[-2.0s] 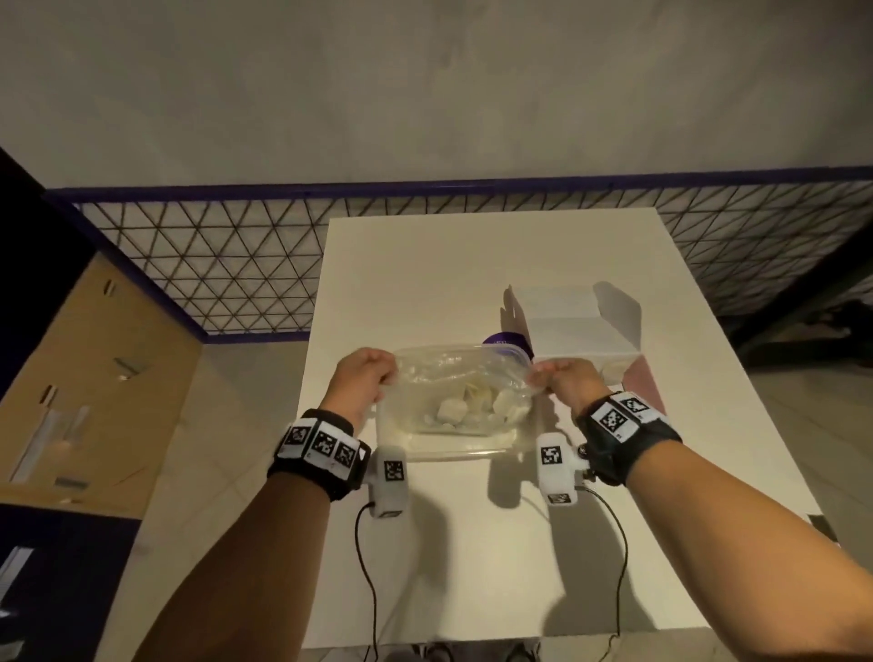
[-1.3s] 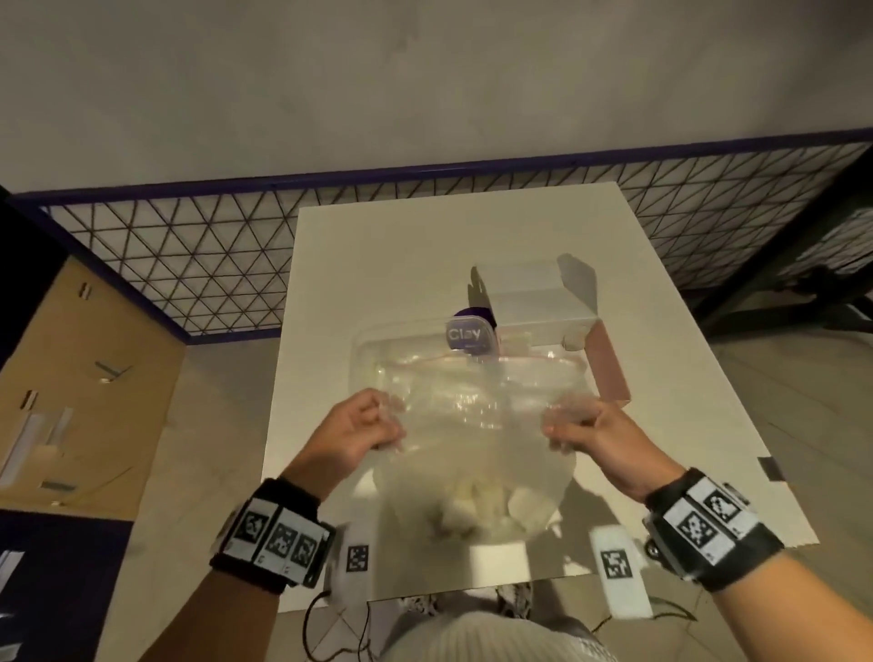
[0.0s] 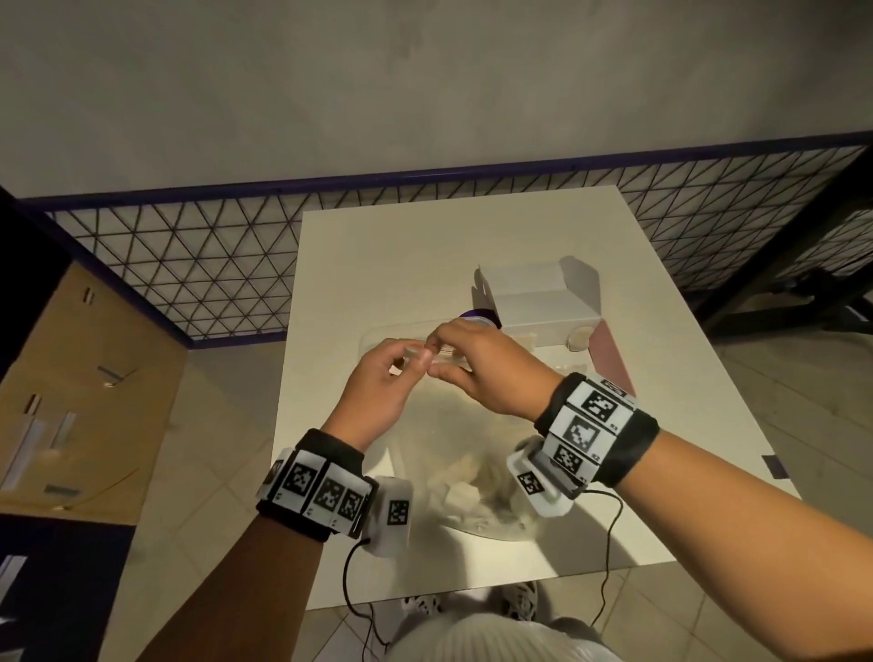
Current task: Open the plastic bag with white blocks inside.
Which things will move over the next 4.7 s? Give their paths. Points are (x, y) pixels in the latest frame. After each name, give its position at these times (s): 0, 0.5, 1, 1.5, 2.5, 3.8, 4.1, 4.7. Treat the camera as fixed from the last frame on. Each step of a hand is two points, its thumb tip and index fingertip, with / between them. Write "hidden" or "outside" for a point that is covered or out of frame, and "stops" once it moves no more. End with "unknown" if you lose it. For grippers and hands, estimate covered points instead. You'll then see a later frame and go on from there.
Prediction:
clear plastic zip bag: (471, 450) (468, 452) (447, 414) (460, 415) (463, 444) (481, 487) stops
left hand: (422, 347)/(438, 350) (414, 350)/(426, 354) (349, 335)/(360, 338) (378, 375)/(383, 369) (390, 404)/(403, 404) (458, 500)/(438, 470) (438, 453)/(440, 490) (442, 497)/(424, 470)
right hand: (427, 369)/(431, 358) (422, 364)/(431, 367) (527, 367)/(538, 378) (545, 378)/(552, 336) (531, 378)/(521, 408) (529, 456)/(516, 461) (510, 465)/(496, 470) (531, 458)/(515, 458)

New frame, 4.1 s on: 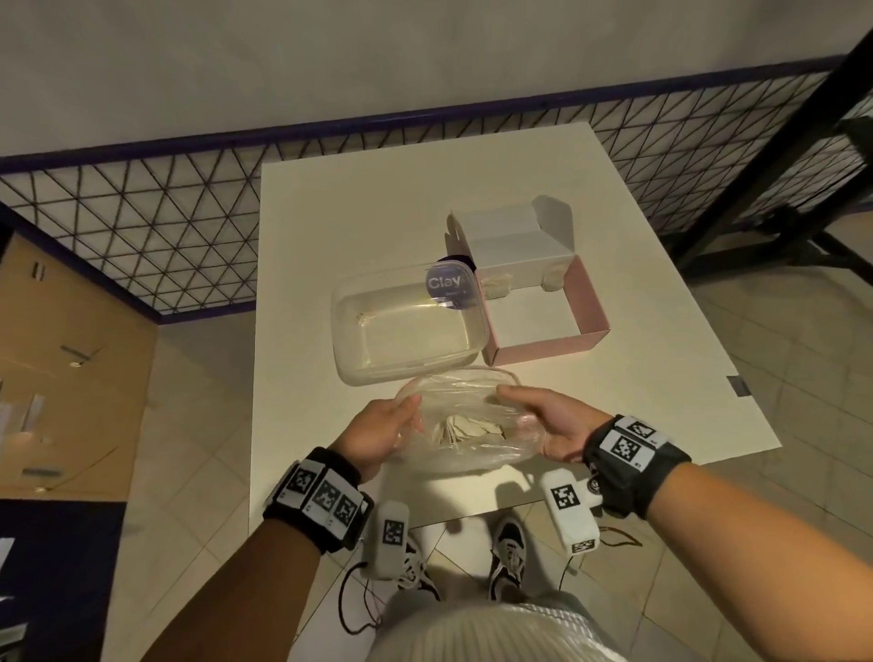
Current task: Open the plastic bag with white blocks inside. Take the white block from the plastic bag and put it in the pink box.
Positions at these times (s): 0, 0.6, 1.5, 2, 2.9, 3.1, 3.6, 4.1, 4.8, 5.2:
clear plastic zip bag: (467, 423) (469, 421) (465, 424) (448, 415) (439, 410) (442, 407) (453, 398) stops
bunch of white blocks: hidden hidden hidden hidden hidden hidden (470, 384) (465, 343) (431, 332) (484, 319)
left hand: (418, 392)/(422, 426) (424, 432)/(405, 408) (423, 474)/(434, 389) (436, 464)/(432, 382) (433, 454)/(421, 372) (435, 447)/(426, 368) (421, 373)/(424, 363) (481, 369)/(469, 296) (424, 325)/(437, 325) (393, 324)/(398, 318)
right hand: (488, 395)/(475, 402) (509, 391)/(495, 392) (517, 417)/(499, 394) (451, 414)/(476, 392) (457, 410)/(469, 392) (471, 402)/(468, 404) (480, 377)/(481, 377) (471, 350)/(468, 346) (454, 322)/(442, 318) (486, 316)/(493, 319)

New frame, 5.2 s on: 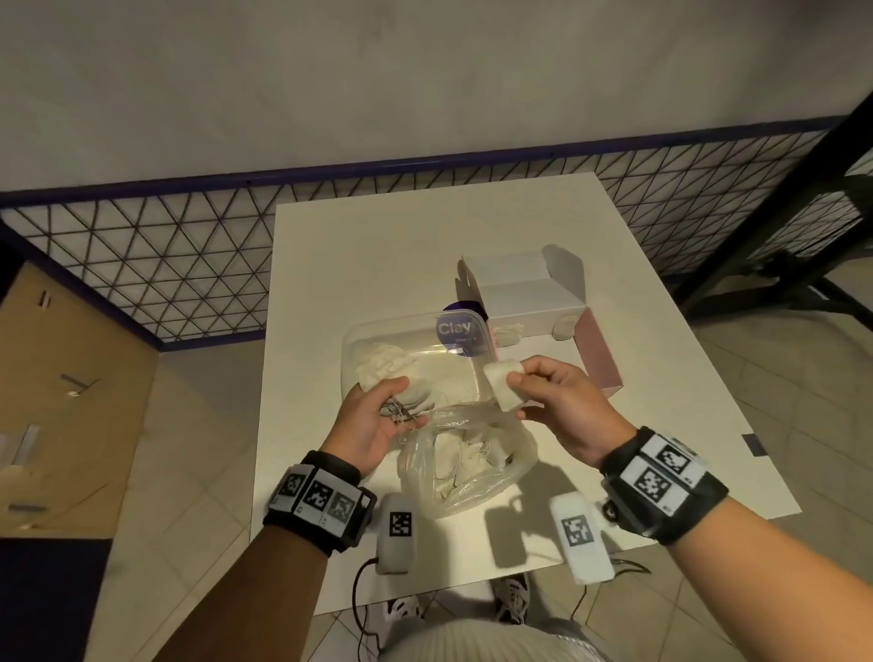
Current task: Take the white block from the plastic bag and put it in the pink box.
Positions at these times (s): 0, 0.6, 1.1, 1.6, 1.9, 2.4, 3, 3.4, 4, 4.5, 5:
bunch of white blocks: (502, 384) (485, 366) (456, 388) (458, 387) (472, 374) (487, 375) (488, 372) (462, 382) (503, 357) (467, 392) (481, 378)
bunch of white blocks: (397, 378) (405, 388) (425, 383) (422, 380) (421, 379) (425, 388) (397, 379) (417, 375) (425, 384) stops
left hand: (408, 381)/(412, 374) (413, 386)/(409, 382) (455, 396)/(460, 391) (444, 384)/(454, 380) (435, 383)/(445, 375) (427, 392)/(436, 383) (398, 374)/(390, 362) (447, 383)/(444, 371) (428, 384)/(427, 379) (439, 394)/(450, 389) (437, 385)/(442, 387)
right hand: (504, 380)/(512, 384) (489, 366)/(489, 359) (462, 389)/(470, 383) (465, 385)/(469, 391) (480, 370)/(475, 366) (489, 371)/(478, 365) (483, 366)/(470, 361) (465, 378)/(458, 379) (505, 355)/(489, 346) (464, 386)/(464, 392) (482, 372)/(473, 369)

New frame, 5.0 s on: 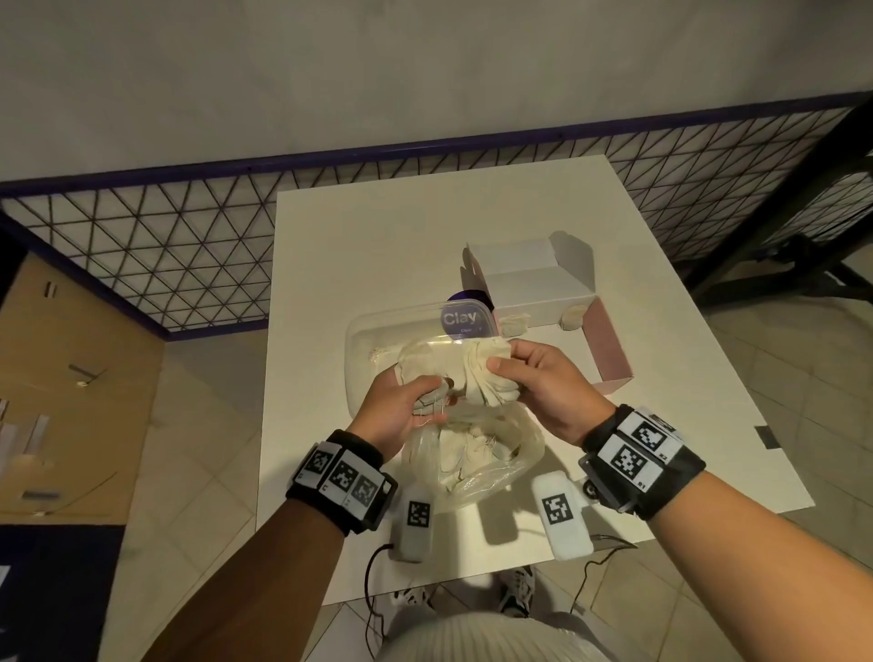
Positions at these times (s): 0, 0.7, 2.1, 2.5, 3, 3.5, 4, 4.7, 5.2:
bunch of white blocks: (487, 371) (477, 379) (497, 378) (490, 381) (492, 381) (483, 378) (494, 382) (561, 334) (576, 336)
bunch of white blocks: (430, 373) (443, 388) (447, 381) (449, 390) (457, 389) (457, 389) (466, 390) (480, 373) hidden
left hand: (442, 378)/(447, 381) (450, 382)/(462, 371) (444, 371)/(440, 363) (465, 379)/(465, 368) (474, 377)/(479, 369) (496, 395)/(484, 370) (498, 410)/(492, 378) (499, 365)/(498, 362) (515, 386)/(530, 380)
right hand: (488, 366)/(479, 362) (480, 374)/(475, 369) (503, 368)/(494, 364) (493, 368)/(488, 368) (492, 367)/(488, 367) (487, 370)/(485, 371) (497, 381)/(481, 356) (571, 327)/(567, 320) (578, 332)/(573, 329)

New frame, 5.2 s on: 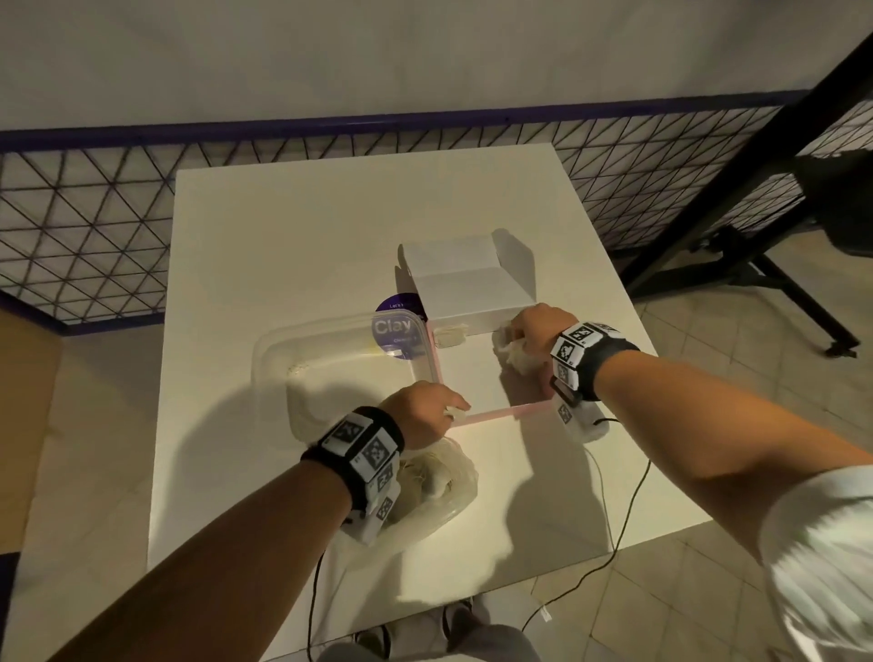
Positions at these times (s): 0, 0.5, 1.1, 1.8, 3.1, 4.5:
bunch of white blocks: (514, 351) (511, 343) (517, 330) stops
bunch of white blocks: hidden hidden (455, 411) (396, 385) (396, 419) (408, 400)
left hand: (447, 412)/(464, 403) (447, 408)/(466, 397) (446, 411)/(464, 402) (394, 392)/(412, 385) (368, 449)/(377, 418) (392, 391)/(412, 382)
right hand: (516, 346)/(512, 341) (518, 330)/(512, 309) (496, 357)/(487, 346) (423, 374)/(423, 366) (425, 406)/(428, 401) (401, 399)/(409, 394)

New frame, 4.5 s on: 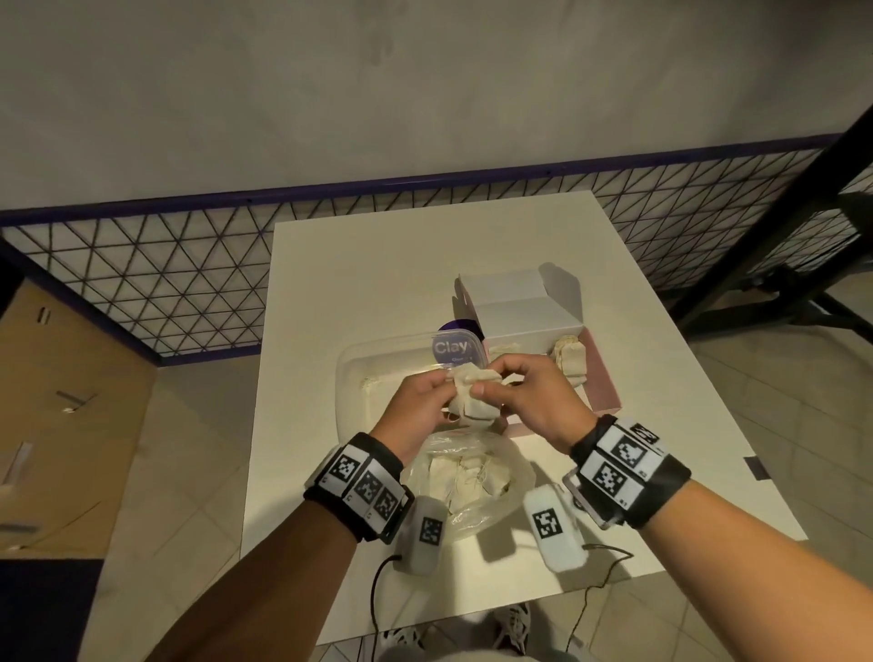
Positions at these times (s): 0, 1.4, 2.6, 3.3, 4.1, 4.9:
clear plastic zip bag: (468, 480) (468, 480) (468, 480) (468, 480) (454, 488) (448, 481)
bunch of white blocks: (475, 392) (571, 377) (576, 367) (579, 370) (577, 384) (577, 384)
left hand: (460, 385)/(476, 380) (535, 401)/(535, 395) (512, 404)/(511, 400) (509, 404)/(507, 403) (431, 461)/(411, 462) (408, 522)/(418, 449)
right hand: (470, 388)/(477, 384) (590, 376)/(580, 371) (572, 386)/(569, 377) (569, 390)/(569, 390) (484, 475)/(468, 484) (457, 500)/(449, 467)

